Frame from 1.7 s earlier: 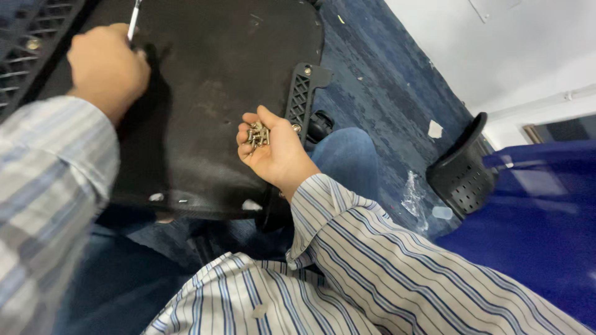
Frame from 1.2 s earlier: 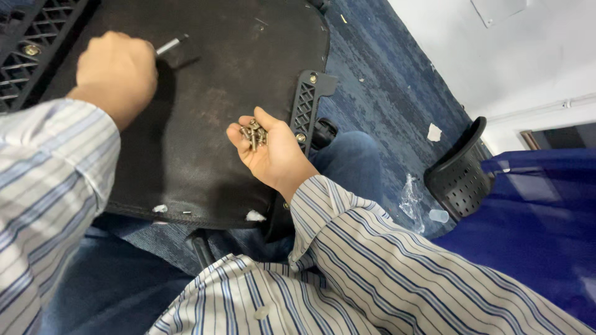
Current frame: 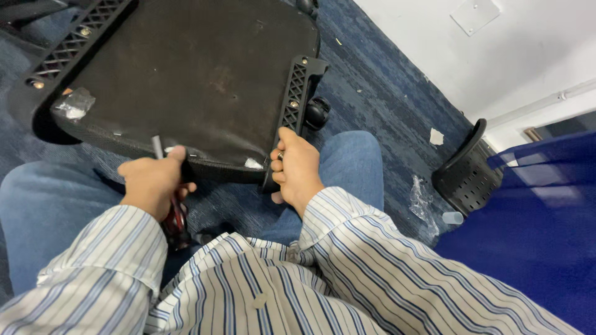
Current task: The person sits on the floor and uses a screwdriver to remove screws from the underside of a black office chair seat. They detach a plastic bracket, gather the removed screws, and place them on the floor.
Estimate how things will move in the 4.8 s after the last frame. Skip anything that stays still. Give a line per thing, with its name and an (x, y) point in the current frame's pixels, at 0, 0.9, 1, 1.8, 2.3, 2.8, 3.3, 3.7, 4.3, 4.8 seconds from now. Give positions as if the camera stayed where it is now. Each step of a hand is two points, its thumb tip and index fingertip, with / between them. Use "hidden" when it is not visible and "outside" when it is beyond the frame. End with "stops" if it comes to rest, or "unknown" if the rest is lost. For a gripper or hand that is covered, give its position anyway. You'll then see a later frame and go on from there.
red and black screwdriver: (170, 194) (155, 173) (157, 173) (152, 163) (176, 185) (156, 229) (106, 290) (19, 308) outside outside
handful of brass screws: hidden (266, 149) (263, 151) (262, 175) (262, 189) (224, 198) (172, 222) (75, 239) outside outside
black chair seat with armrests: (186, 74) (208, 93) (209, 95) (225, 115) (233, 111) stops
left hand: (182, 148)/(162, 169) (160, 133)/(153, 139) (162, 132)/(157, 137) (152, 125)/(151, 133) (173, 142)/(183, 156) (147, 189)/(159, 192) (94, 247)/(110, 239) (18, 277)/(40, 244) outside outside
right hand: (282, 132)/(281, 145) (246, 133)/(247, 153) (245, 136)/(247, 155) (260, 140)/(263, 158) (262, 166)/(256, 173) (225, 168)/(216, 183) (176, 183)/(163, 202) (99, 197)/(74, 218) outside outside

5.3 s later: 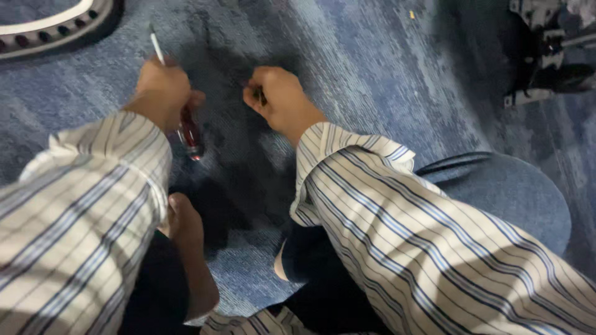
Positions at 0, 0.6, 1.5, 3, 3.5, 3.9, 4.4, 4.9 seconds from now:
red and black screwdriver: (182, 110) (179, 111) (324, 195) (393, 65) (340, 50) (375, 50) (365, 53) (404, 7)
handful of brass screws: (260, 95) (265, 104) (272, 116) stops
black chair seat with armrests: (583, 87) (583, 87) (583, 87) (481, 141) (482, 135) (500, 135) (505, 133) (481, 127)
left hand: (176, 70)/(174, 61) (176, 72)/(184, 57) (385, 167)/(382, 175) (384, 100)/(360, 92) (377, 91)/(351, 80) (385, 95)/(374, 56) (381, 92)/(370, 69) (390, 61)/(385, 42)
right hand: (250, 94)/(252, 94) (244, 33)/(248, 31) (397, 191)/(369, 184) (520, 238)/(529, 242) (559, 241)/(556, 234) (572, 251)/(588, 248) (583, 251)/(590, 249) (582, 255)/(584, 254)

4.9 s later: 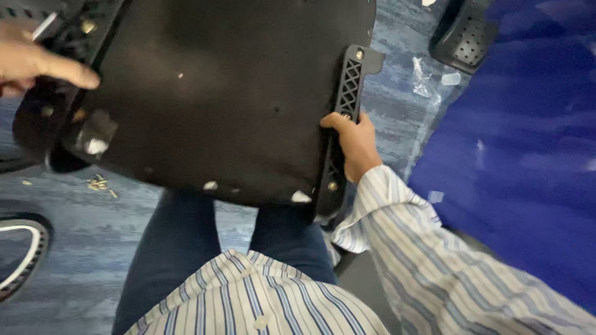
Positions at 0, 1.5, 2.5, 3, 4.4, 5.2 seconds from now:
red and black screwdriver: (39, 32) (11, 125) outside hidden outside outside
black chair seat with armrests: (214, 74) (180, 67) (189, 86) (174, 108) (157, 63) (120, 4)
left hand: (92, 85)/(75, 68) (73, 136)/(41, 119) (50, 105)/(9, 101) (26, 82)/outside outside outside
right hand: (327, 121)/(337, 113) (306, 103)/(321, 93) (307, 105)/(320, 95) (311, 93)/(324, 86) (304, 75)/(319, 73) (386, 7)/(363, 21)

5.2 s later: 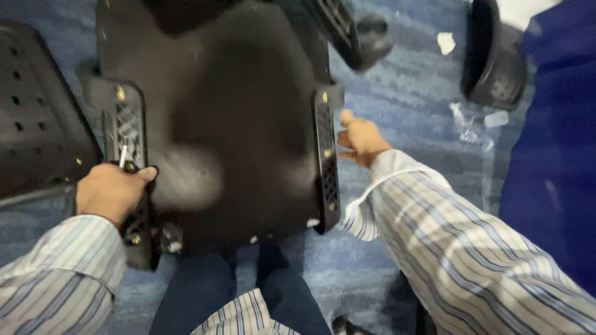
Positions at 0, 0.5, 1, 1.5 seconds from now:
red and black screwdriver: (121, 166) (166, 111) (174, 37) (217, 141)
black chair seat with armrests: (219, 126) (232, 181) stops
black five-legged wheeled chair base: (340, 23) (301, 31) outside (428, 46)
left hand: (155, 170)/(120, 183) (195, 72)/(180, 71) (212, 6)/outside (243, 124)/(236, 114)
right hand: (346, 111)/(341, 122) (319, 82)/(325, 94) (330, 69)/(342, 58) (387, 104)/(386, 109)

